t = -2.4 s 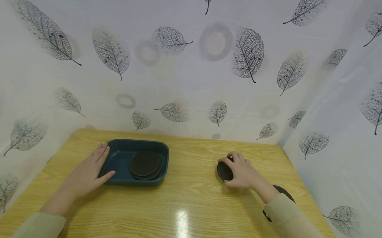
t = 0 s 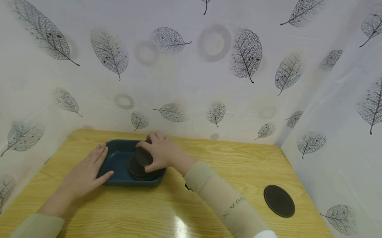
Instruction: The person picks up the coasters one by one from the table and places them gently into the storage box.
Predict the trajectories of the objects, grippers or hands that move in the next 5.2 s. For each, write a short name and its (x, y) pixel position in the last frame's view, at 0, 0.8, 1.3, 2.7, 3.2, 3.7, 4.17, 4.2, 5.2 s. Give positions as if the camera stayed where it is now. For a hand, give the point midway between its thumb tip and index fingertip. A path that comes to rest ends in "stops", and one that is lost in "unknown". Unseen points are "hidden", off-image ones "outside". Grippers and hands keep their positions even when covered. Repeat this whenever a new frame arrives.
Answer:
round dark brown coaster: (144, 154) (142, 164) stops
right hand: (140, 158) (134, 165) (139, 165) (180, 168) (202, 169) (222, 171) (240, 174) (242, 175) (266, 192)

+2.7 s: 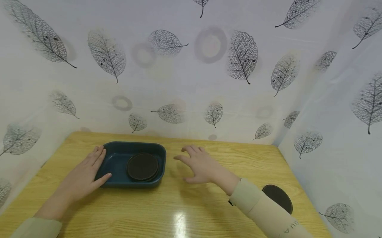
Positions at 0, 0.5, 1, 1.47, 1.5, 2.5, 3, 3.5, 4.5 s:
round dark brown coaster: (278, 199) (278, 199) (278, 199) (278, 199) (278, 199) (278, 199) (274, 198) (273, 197) (257, 182)
right hand: (178, 169) (200, 170) (220, 172) (238, 175) (240, 175) (263, 191) (262, 195) (262, 196) (249, 182)

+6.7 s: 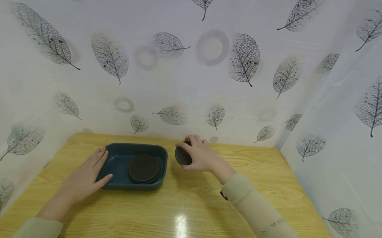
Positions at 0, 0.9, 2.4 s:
round dark brown coaster: (184, 155) (156, 155) (142, 167)
right hand: (178, 156) (150, 157) (135, 169)

